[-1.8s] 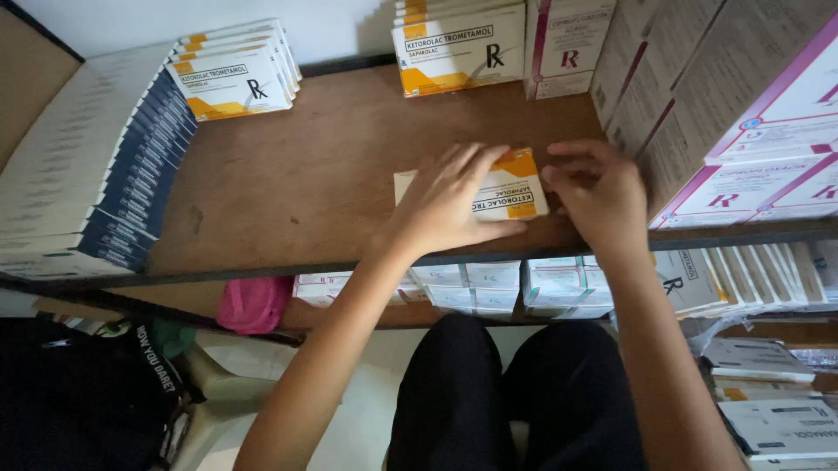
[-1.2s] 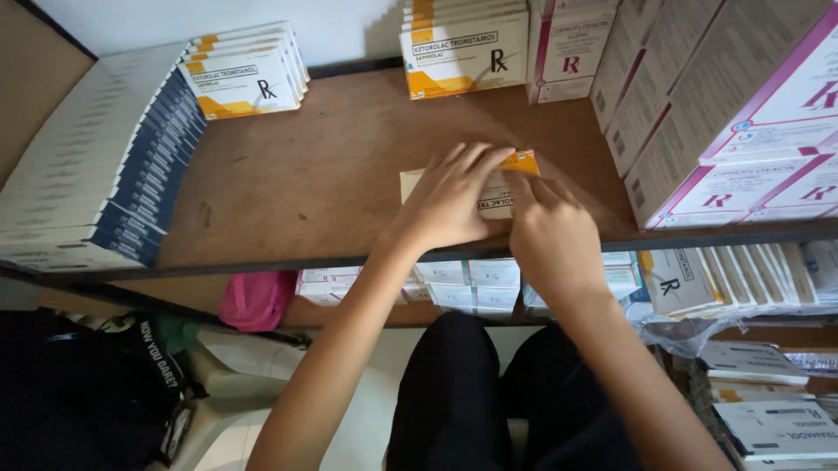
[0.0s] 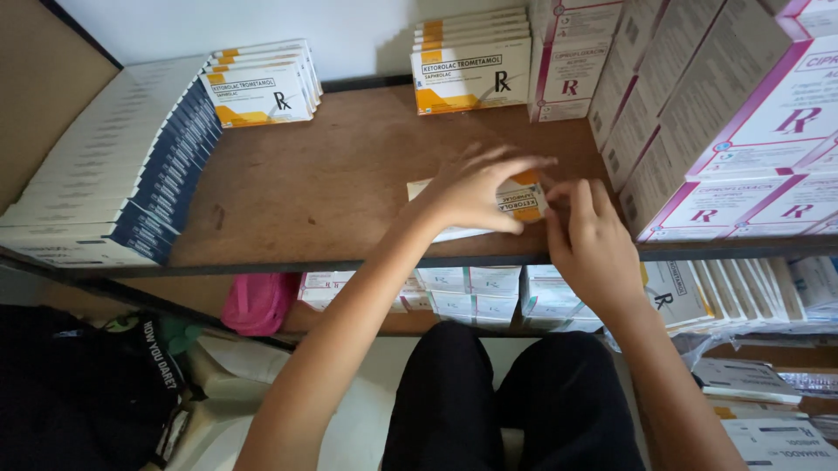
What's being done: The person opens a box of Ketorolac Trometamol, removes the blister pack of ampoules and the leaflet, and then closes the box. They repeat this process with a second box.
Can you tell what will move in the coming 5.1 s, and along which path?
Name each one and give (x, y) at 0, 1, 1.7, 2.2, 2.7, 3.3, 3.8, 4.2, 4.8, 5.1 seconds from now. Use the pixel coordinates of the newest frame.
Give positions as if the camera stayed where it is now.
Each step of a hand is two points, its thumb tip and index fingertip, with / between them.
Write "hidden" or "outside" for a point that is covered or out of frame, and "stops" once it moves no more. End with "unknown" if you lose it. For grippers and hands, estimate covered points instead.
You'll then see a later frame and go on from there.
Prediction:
white and orange Ketorolac box: (477, 205) (478, 145) hidden hidden hidden (508, 91) stops
white and orange Ketorolac box: (672, 292) (672, 292) (672, 292) (672, 292) (672, 292) (672, 292) (672, 292) (761, 321) (778, 335) outside
left hand: (515, 234)/(548, 159) (428, 103)/(417, 120) (420, 114)/(418, 135) (440, 117)/(436, 125) (425, 105)/(419, 95) (776, 405)/(785, 391) (799, 324)/(800, 298) (745, 278)/(761, 262) (756, 276)/(752, 266) (818, 319)/(816, 304)
right hand: (550, 213)/(560, 199) (507, 201)/(523, 181) unknown

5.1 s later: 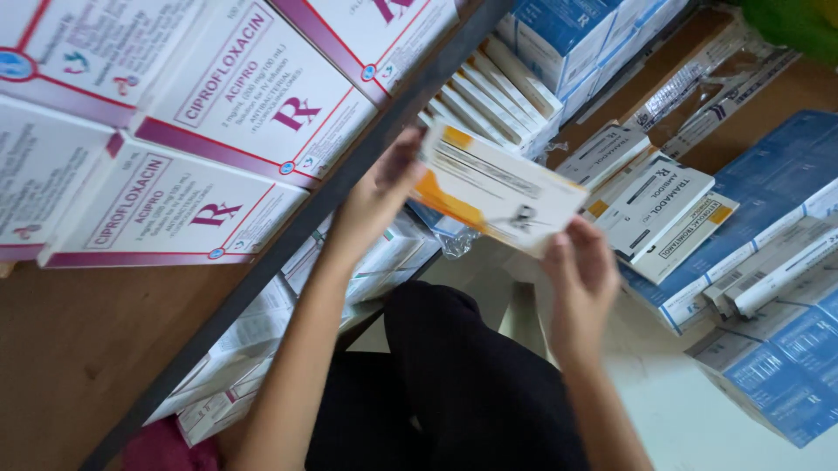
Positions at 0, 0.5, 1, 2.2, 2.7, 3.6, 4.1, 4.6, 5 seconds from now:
white and orange Ketorolac box: (498, 191) (573, 227) (579, 236) (342, 239) (150, 251) (130, 202) (107, 219) (100, 214) (114, 216)
left hand: (419, 164)/(418, 140) (483, 225)/(484, 185) (449, 268)/(448, 218) outside outside outside outside outside outside
right hand: (560, 240)/(566, 221) (677, 262)/(654, 239) (686, 288)/(663, 261) (136, 434)/(161, 392) outside outside outside outside outside

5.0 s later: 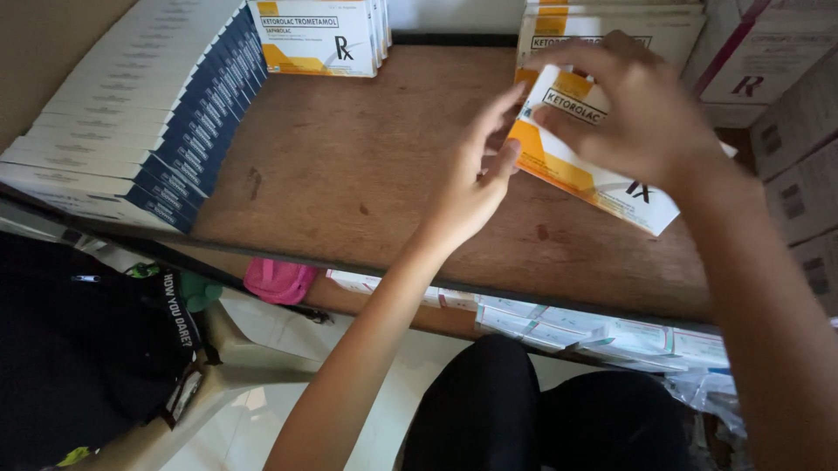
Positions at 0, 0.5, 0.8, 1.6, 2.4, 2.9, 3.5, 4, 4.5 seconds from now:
white and orange Ketorolac box: (613, 149) (584, 132) (589, 129) (558, 193) (562, 194) (563, 193) (564, 197) stops
left hand: (522, 146)/(518, 88) (546, 163)/(527, 111) (546, 158)/(534, 103) (526, 156)/(504, 121) (533, 155)/(525, 139) (531, 155)/(525, 138) (537, 159)/(531, 142) stops
right hand: (538, 121)/(535, 68) (623, 68)/(653, 48) (655, 68)/(677, 60) (645, 207)/(653, 186) (628, 222)/(655, 202) (652, 210)/(661, 190) (646, 197)/(660, 182) (651, 198)/(652, 181) (666, 197)/(656, 191)

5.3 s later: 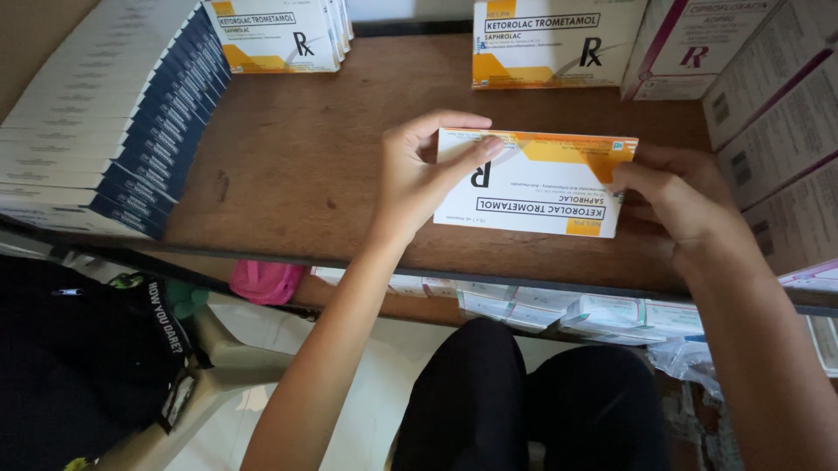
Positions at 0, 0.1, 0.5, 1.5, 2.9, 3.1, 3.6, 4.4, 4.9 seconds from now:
left hand: (494, 146)/(489, 126) (495, 146)/(491, 126) (490, 145)/(486, 129) (484, 142)/(478, 133) (487, 146)/(481, 140) (485, 145)/(479, 140) (486, 145)/(479, 141) (487, 149)/(482, 143) (490, 153)/(483, 146)
right hand: (613, 181)/(613, 160) (613, 186)/(616, 159) (640, 176)/(647, 145) (608, 176)/(622, 163) (607, 184)/(606, 163) (653, 180)/(603, 160) (627, 185)/(590, 147) (608, 185)/(599, 159) (610, 189)/(620, 169)

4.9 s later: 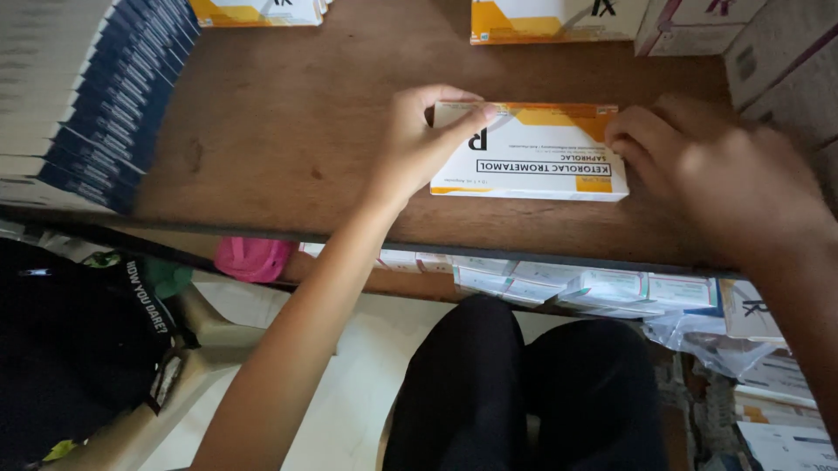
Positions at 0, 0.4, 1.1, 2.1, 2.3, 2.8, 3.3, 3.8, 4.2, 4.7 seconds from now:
white and orange Ketorolac box: (526, 150) (530, 154) (528, 155) (528, 157) (527, 155) (531, 153) (532, 157) (539, 159) (536, 158) (554, 147)
left hand: (492, 115)/(484, 108) (494, 121)/(489, 113) (495, 121)/(488, 117) (496, 121)/(489, 116) (497, 120)/(489, 112) (497, 119)/(490, 112) (502, 123)/(493, 115) (559, 195)/(530, 96) (552, 206)/(533, 111) (558, 204)/(539, 100)
right hand: (624, 154)/(636, 132) (635, 160)/(640, 145) (617, 163)/(625, 149) (619, 159)/(640, 148) (617, 155)/(644, 145) (621, 150)/(645, 162) (644, 156)/(640, 168) (651, 150)/(640, 169) (623, 156)/(649, 164) (672, 138)/(677, 147)

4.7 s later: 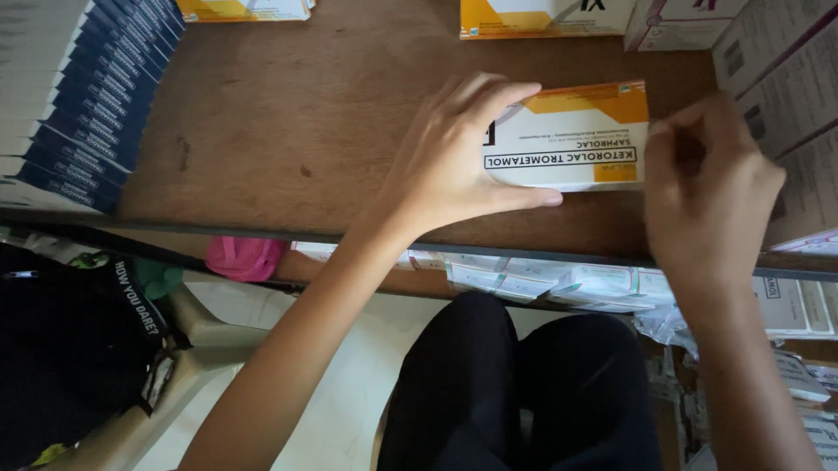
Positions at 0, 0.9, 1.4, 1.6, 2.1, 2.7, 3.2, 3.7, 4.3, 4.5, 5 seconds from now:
white and orange Ketorolac box: (547, 139) (542, 137) (544, 141) (541, 139) (538, 137) (540, 141) (538, 139) (537, 141) (544, 152) (545, 156) (548, 163)
left hand: (553, 197)/(532, 89) (530, 198)/(523, 80) (527, 204)/(529, 83) (526, 203)/(527, 81) (521, 202)/(526, 79) (521, 205)/(527, 82) (521, 204)/(526, 82) (519, 207)/(524, 86) (518, 214)/(534, 88) (518, 217)/(538, 92) (520, 226)/(543, 98)
right hand: (668, 127)/(673, 137) (668, 141)/(680, 108) (649, 147)/(653, 142) (653, 148)/(656, 132) (644, 143)/(632, 147) (654, 149)/(652, 158) (657, 149)/(650, 159) (654, 150)/(648, 138) (647, 159)/(648, 152) (646, 165)/(643, 141) (648, 173)/(638, 148)

